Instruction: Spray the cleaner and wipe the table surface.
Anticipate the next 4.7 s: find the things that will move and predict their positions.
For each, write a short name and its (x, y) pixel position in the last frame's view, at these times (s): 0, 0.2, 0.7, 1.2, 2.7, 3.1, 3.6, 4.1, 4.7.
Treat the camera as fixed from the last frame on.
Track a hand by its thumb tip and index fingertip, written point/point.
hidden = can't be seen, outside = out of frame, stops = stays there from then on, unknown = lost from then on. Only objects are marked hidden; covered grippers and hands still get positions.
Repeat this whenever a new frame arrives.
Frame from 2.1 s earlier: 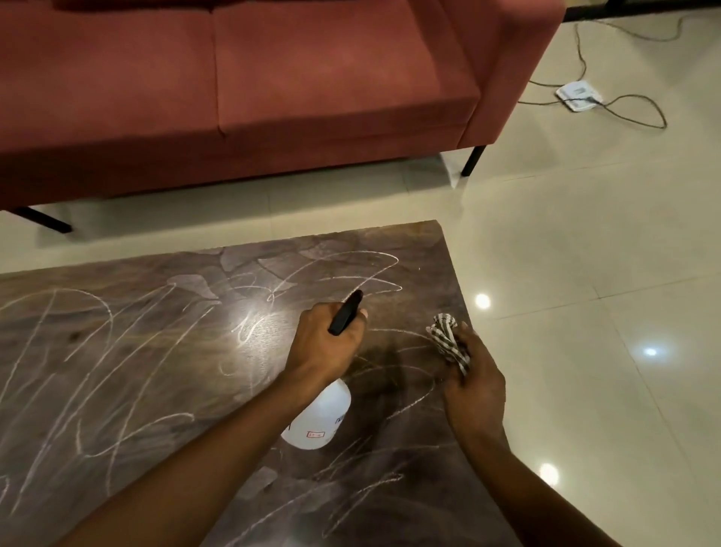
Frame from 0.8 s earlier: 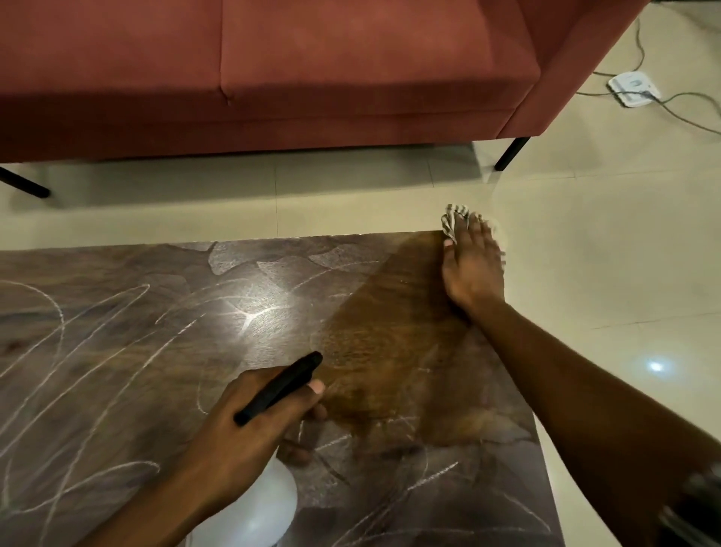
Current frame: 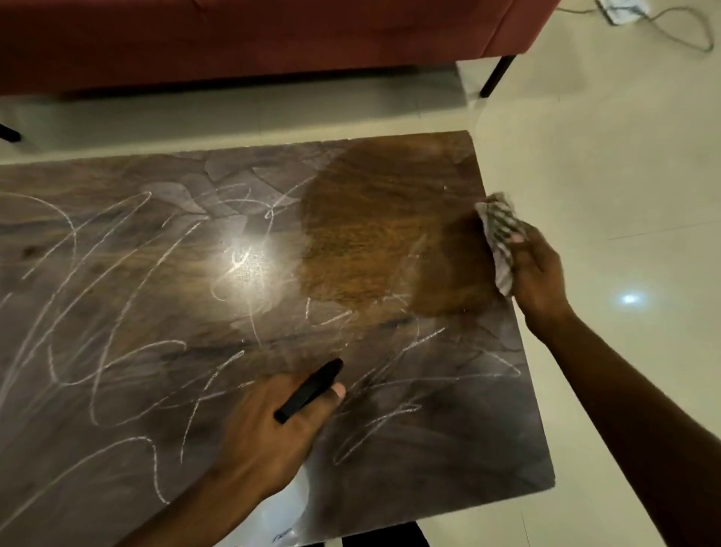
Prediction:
white spray bottle with black nozzle: (277, 483) (273, 508) outside outside (295, 474) (319, 507) (294, 528) (301, 530) (237, 478)
black and white checkered cloth: (499, 240) (584, 343) (635, 440) (618, 449) (428, 442) (395, 302) (464, 254) (474, 336) (438, 342)
left hand: (339, 385)/(306, 418) (349, 422)/(332, 440) outside outside (358, 375)/(355, 397) (370, 398)/(369, 412) (349, 406)/(350, 428) (356, 405)/(358, 428) (278, 350)/(290, 356)
right hand: (513, 238)/(501, 221) (606, 343)/(589, 321) (672, 459)/(654, 425) (651, 458)/(637, 427) (444, 461)/(412, 431) (391, 363)/(368, 327) (452, 277)/(448, 239) (467, 351)/(454, 315) (424, 383)/(410, 344)

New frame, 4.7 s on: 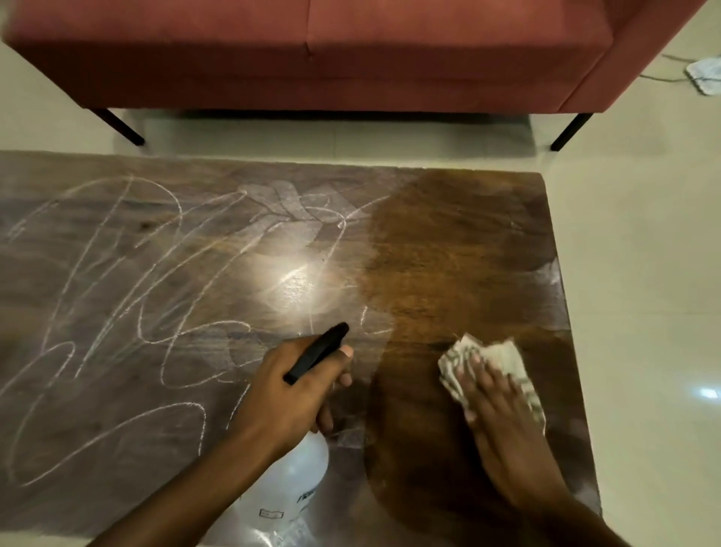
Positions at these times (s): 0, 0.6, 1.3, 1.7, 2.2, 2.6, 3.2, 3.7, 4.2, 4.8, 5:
white spray bottle with black nozzle: (288, 449) (228, 337) (160, 429) (182, 467) outside outside outside outside (79, 496) (93, 429) (122, 399)
black and white checkered cloth: (490, 374) (463, 391) (458, 387) (469, 394) (466, 396) (469, 417) (314, 489) (272, 467) (321, 306) (389, 226) (251, 299)
left hand: (344, 339)/(350, 349) (283, 244)/(280, 275) (250, 335)/(228, 372) (265, 365)/(242, 406) (261, 520)/outside outside outside (174, 462)/(192, 474) (146, 390)/(175, 408) (162, 339)/(185, 355) (187, 310)/(208, 329)
right hand: (469, 414)/(460, 371) (445, 408)/(443, 366) (441, 406)/(445, 363) (449, 421)/(453, 379) (446, 422)/(449, 377) (443, 442)/(448, 395) (329, 519)/(303, 476) (227, 542)/(201, 501) (287, 356)/(292, 315) (350, 239)/(366, 209) (265, 336)/(236, 310)

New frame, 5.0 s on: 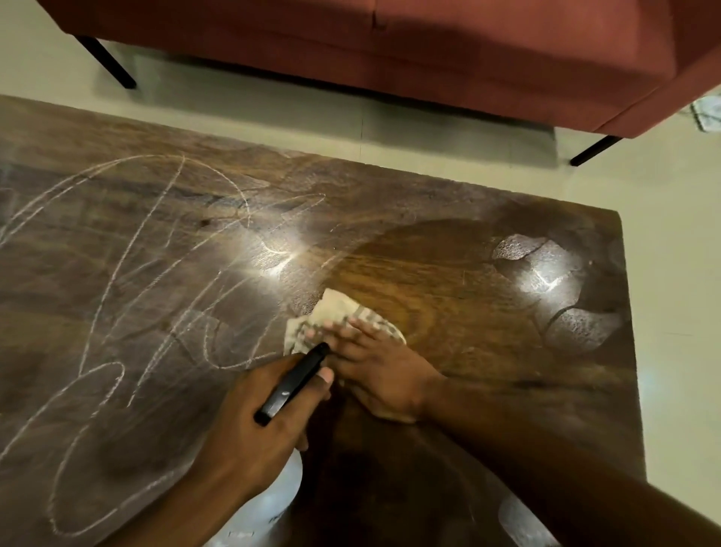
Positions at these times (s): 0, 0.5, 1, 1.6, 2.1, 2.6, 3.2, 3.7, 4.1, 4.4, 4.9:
white spray bottle with black nozzle: (264, 476) (314, 401) (280, 352) (215, 387) (100, 459) (59, 496) outside outside outside outside outside
black and white checkered cloth: (338, 325) (456, 206) (499, 201) (430, 189) (341, 180) (240, 256) (284, 342) (285, 367) (341, 335) (90, 504) (203, 437)
left hand: (327, 366)/(333, 379) (360, 303)/(364, 315) (312, 251)/(319, 277) (254, 277)/(253, 318) (163, 322)/(178, 349) (133, 361)/(137, 402) (126, 467)/(115, 508) outside outside outside outside
right hand: (354, 368)/(323, 337) (432, 217)/(444, 178) (472, 217)/(483, 182) (390, 199)/(401, 162) (326, 201)/(323, 165) (262, 280)/(236, 244) (301, 372)/(277, 330) (267, 403)/(265, 353) (312, 351)/(325, 307) (109, 535)/(62, 504) (207, 482)/(184, 436)

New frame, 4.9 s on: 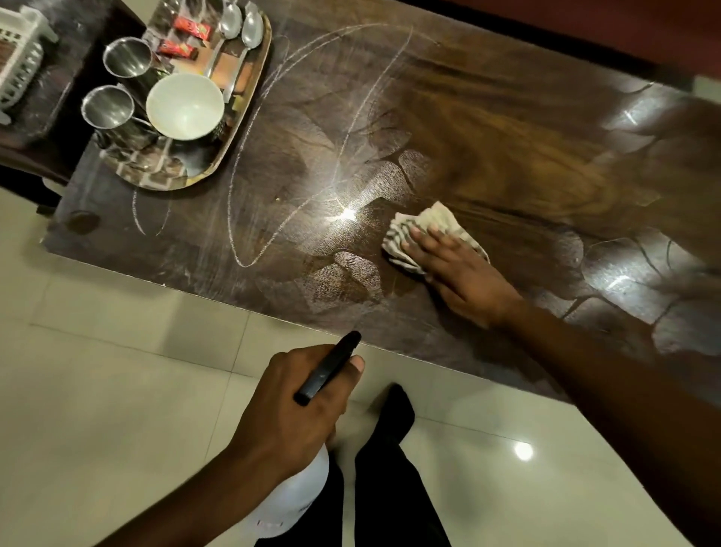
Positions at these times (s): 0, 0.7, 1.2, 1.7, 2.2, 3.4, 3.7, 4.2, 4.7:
white spray bottle with black nozzle: (293, 468) (308, 484) (283, 468) (257, 432) (239, 308) (305, 113) (286, 114) (274, 120) (246, 124)
black and white checkered cloth: (431, 239) (486, 329) (557, 331) (333, 284) (422, 251) (551, 99) (523, 58) (315, 84) (316, 2)
left hand: (357, 353)/(336, 397) (399, 388)/(370, 411) (370, 374)/(347, 396) (320, 333)/(320, 357) (289, 198)/(298, 229) (342, 31)/(341, 63) (314, 33)/(318, 65) (308, 45)/(308, 77) (288, 52)/(287, 99)
right hand: (431, 275)/(411, 240) (453, 357)/(456, 315) (535, 356)/(548, 322) (351, 317)/(328, 280) (397, 276)/(408, 230) (524, 114)/(543, 91) (490, 70)/(507, 47) (323, 124)/(293, 102) (313, 45)/(293, 17)

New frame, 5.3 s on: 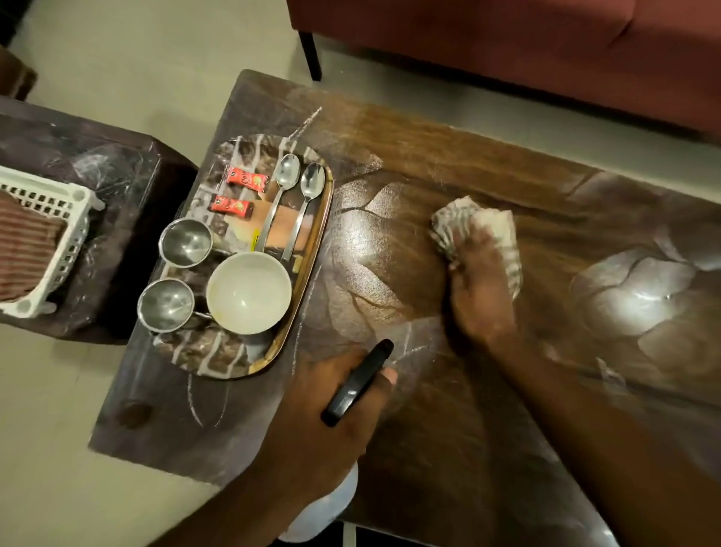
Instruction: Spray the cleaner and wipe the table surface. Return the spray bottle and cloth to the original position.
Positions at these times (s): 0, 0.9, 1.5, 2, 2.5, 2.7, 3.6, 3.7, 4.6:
white spray bottle with black nozzle: (324, 479) outside outside outside outside outside outside outside outside
black and white checkered cloth: (477, 240) (453, 328) (386, 262) (410, 414) (407, 479) (501, 393) (204, 403) (163, 381) outside
left hand: (385, 371)/(372, 386) outside outside outside outside (295, 534)/(301, 524) outside outside outside
right hand: (446, 283)/(446, 243) (441, 369)/(425, 326) (369, 301)/(356, 255) (429, 466)/(401, 421) outside/(378, 508) (490, 451)/(492, 407) (152, 405)/(144, 375) (94, 383)/(93, 356) outside

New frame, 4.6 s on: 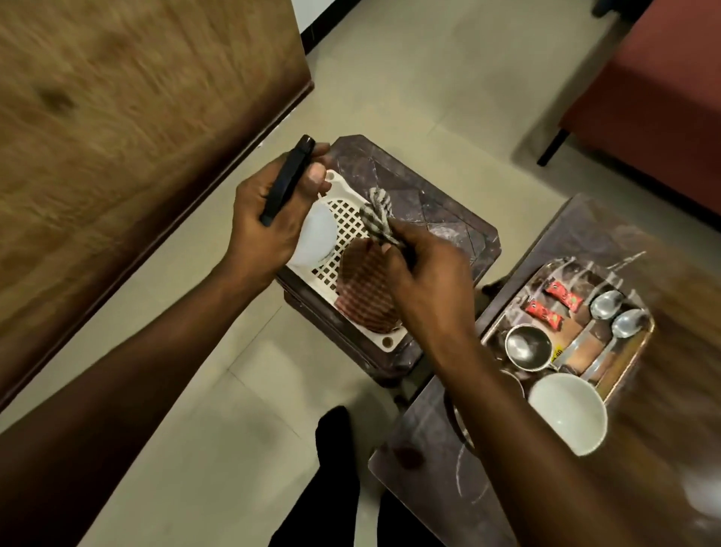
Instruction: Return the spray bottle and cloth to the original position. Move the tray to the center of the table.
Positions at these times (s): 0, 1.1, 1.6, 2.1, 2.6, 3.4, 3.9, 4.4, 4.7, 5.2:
black and white checkered cloth: (381, 220) (377, 265) (369, 271) (369, 271) (369, 271) (369, 271) (369, 271) (369, 271) hidden hidden
patterned tray with cups, spoons and sachets: (554, 350) (554, 350) (554, 350) (546, 364) (554, 366) outside outside outside outside outside
left hand: (314, 170)/(322, 156) (301, 230)/(287, 167) (444, 354)/(453, 349) (482, 448)/(468, 421) (478, 448)/(474, 427) outside outside outside outside outside
right hand: (393, 247)/(391, 220) (344, 294)/(357, 263) (619, 283)/(622, 261) (628, 296)/(619, 277) (644, 300)/(634, 276) outside outside outside outside outside

